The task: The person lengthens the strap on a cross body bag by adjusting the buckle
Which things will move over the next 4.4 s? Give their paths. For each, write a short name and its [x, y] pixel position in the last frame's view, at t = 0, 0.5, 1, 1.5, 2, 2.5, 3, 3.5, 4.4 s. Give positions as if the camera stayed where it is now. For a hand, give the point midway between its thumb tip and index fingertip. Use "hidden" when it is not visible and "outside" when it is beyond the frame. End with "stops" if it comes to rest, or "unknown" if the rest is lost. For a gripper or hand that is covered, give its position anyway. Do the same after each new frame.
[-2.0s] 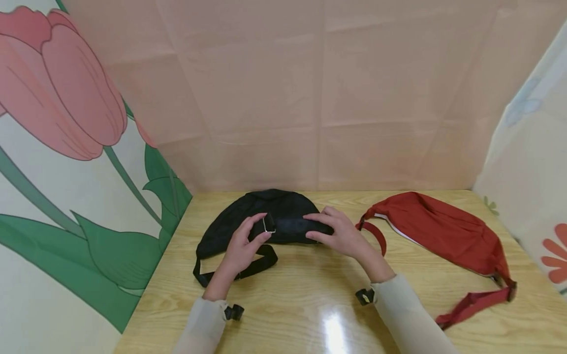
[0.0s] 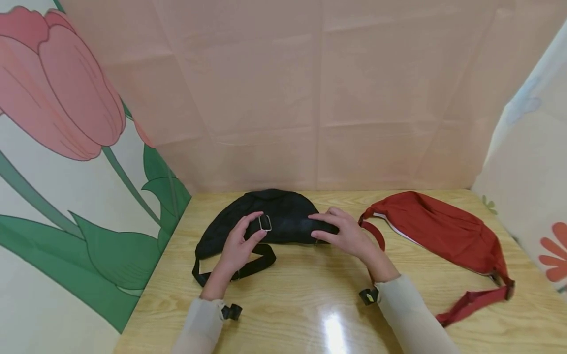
black cross body bag: [264, 209] [265, 211] [265, 212] [264, 216] [264, 220] [264, 220] [264, 220] [265, 219] [234, 216]
left hand: [274, 222] [273, 221] [272, 224] [278, 233] [300, 253] [311, 278] [296, 281] [258, 232] [226, 232]
right hand: [321, 228] [322, 228] [323, 230] [325, 235] [332, 255] [323, 272] [313, 296] [301, 305] [336, 316]

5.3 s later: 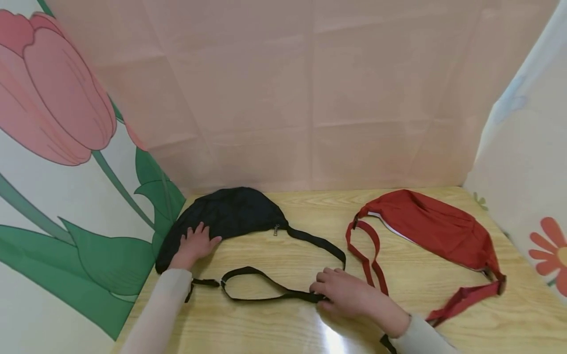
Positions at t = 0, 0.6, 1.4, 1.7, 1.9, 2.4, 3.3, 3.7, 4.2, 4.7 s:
red cross body bag: [432, 226] [432, 226] [432, 226] [432, 226] [432, 226] [431, 225] [434, 228] [432, 230] [425, 230] [419, 229]
left hand: [224, 232] [293, 230] [412, 297] [441, 327] [449, 335] [434, 332] [375, 267] [368, 254] [383, 248] [431, 256]
right hand: [325, 300] [353, 273] [460, 264] [490, 267] [494, 272] [491, 280] [473, 285] [469, 275] [463, 258] [438, 254]

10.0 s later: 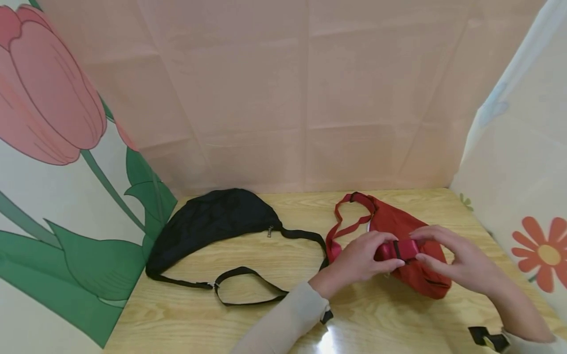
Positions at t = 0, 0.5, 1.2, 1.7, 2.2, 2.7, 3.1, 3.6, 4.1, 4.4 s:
left hand: [411, 253] [412, 254] [413, 255] [414, 254] [412, 254] [411, 254] [411, 254] [407, 252] [404, 248] [401, 245]
right hand: [424, 250] [424, 252] [427, 252] [421, 253] [431, 251] [427, 253] [421, 254] [432, 246] [411, 269] [412, 271]

